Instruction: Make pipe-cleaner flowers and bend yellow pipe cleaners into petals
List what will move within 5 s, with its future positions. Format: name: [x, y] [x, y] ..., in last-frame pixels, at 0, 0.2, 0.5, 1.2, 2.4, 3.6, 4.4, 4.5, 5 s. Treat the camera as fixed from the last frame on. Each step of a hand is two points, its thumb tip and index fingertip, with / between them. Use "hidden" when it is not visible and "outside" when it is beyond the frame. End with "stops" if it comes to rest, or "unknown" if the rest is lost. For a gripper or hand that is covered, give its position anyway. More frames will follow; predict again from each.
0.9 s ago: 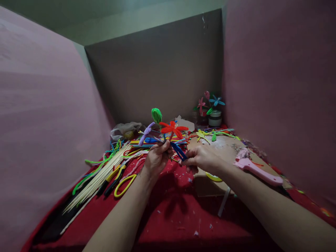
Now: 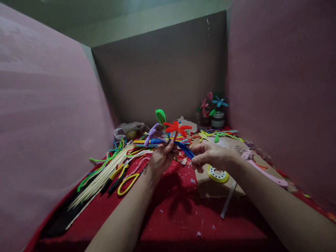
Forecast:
pipe-cleaner bouquet with purple and red flowers: [168, 134] [172, 135] [178, 138] [179, 135] [167, 128] [177, 136] [149, 108] [148, 109] [148, 121]
left hand: [175, 143]/[174, 146] [177, 146]/[178, 148] [183, 150]/[183, 151] [182, 148]/[184, 150] [174, 143]/[174, 142] [183, 151]/[181, 151] unknown
right hand: [192, 163]/[190, 163] [194, 150]/[187, 155] [191, 150]/[186, 155] [192, 155]/[184, 160] [196, 142]/[193, 144] [177, 140]/[178, 145] [150, 112]/[149, 112] [149, 112]/[148, 112] [149, 123]/[151, 123]

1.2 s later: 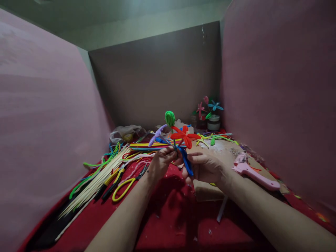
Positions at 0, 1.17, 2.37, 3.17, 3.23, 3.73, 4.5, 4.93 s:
pipe-cleaner bouquet with purple and red flowers: [175, 139] [164, 132] [174, 140] [146, 111] [145, 112] [145, 124] stops
left hand: [178, 152]/[181, 153] [171, 146]/[171, 146] [180, 154]/[178, 154] unknown
right hand: [188, 158]/[181, 163] [193, 146]/[189, 148] [174, 144]/[175, 148] [147, 115]/[146, 115] [146, 115]/[145, 115] [146, 126]/[148, 126] [147, 126]/[146, 125] [178, 123]/[178, 123]

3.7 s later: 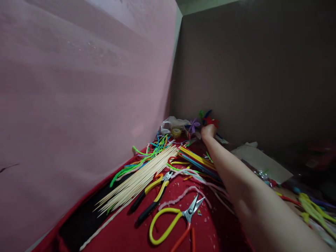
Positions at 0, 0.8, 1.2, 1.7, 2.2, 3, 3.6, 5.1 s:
right hand: [203, 127]/[204, 128] [216, 134]/[214, 131] outside outside outside outside/[267, 237] outside [294, 201]/[277, 191]

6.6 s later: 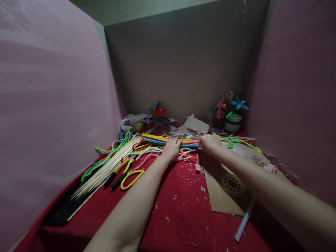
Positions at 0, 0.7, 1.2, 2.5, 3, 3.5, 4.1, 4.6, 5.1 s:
yellow pipe cleaner: [171, 140] [189, 140] [218, 108] [199, 149] [198, 148] [188, 137] stops
left hand: [180, 146]/[183, 140] [181, 149]/[183, 140] [191, 140]/[191, 138] [202, 145]/[198, 149] [205, 149]/[202, 154] [198, 145]/[194, 146] [201, 149]/[198, 153] [201, 148]/[196, 152] [199, 144]/[191, 148]
right hand: [202, 143]/[201, 143] [218, 138]/[215, 138] [265, 114]/[263, 115] [200, 151]/[200, 156] [196, 161]/[196, 167] [198, 154]/[196, 159] [196, 158]/[196, 161] [196, 156]/[197, 155] [196, 158]/[195, 158]

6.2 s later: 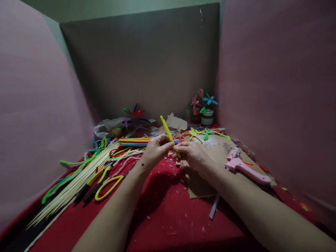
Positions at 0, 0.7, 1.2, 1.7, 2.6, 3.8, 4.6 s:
yellow pipe cleaner: [170, 137] [173, 143] [170, 146] [172, 145] [169, 143] [176, 151] [176, 151]
left hand: [175, 144]/[172, 147] [172, 151]/[170, 157] [172, 148]/[170, 151] [173, 147]/[174, 150] [170, 146]/[166, 151] [170, 146]/[172, 148] [172, 151]/[172, 155]
right hand: [174, 149]/[175, 151] [175, 156]/[175, 159] [173, 151]/[173, 155] [172, 151]/[176, 155] [171, 152]/[174, 156] [174, 149]/[176, 153] [175, 151]/[177, 152]

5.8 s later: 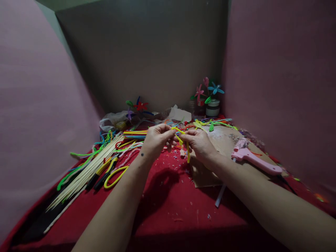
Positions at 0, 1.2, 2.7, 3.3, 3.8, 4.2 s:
yellow pipe cleaner: [181, 139] [184, 137] [187, 134] [185, 135] [174, 129] [180, 129]
left hand: [178, 131]/[174, 135] [182, 135]/[181, 144] [187, 140]/[185, 141] [185, 139]/[181, 142] [173, 133]/[170, 133] [179, 137]/[179, 136]
right hand: [181, 137]/[183, 141] [182, 136]/[186, 141] [185, 134]/[187, 136] [183, 134]/[186, 137] [176, 140]/[179, 142] [181, 132]/[184, 133]

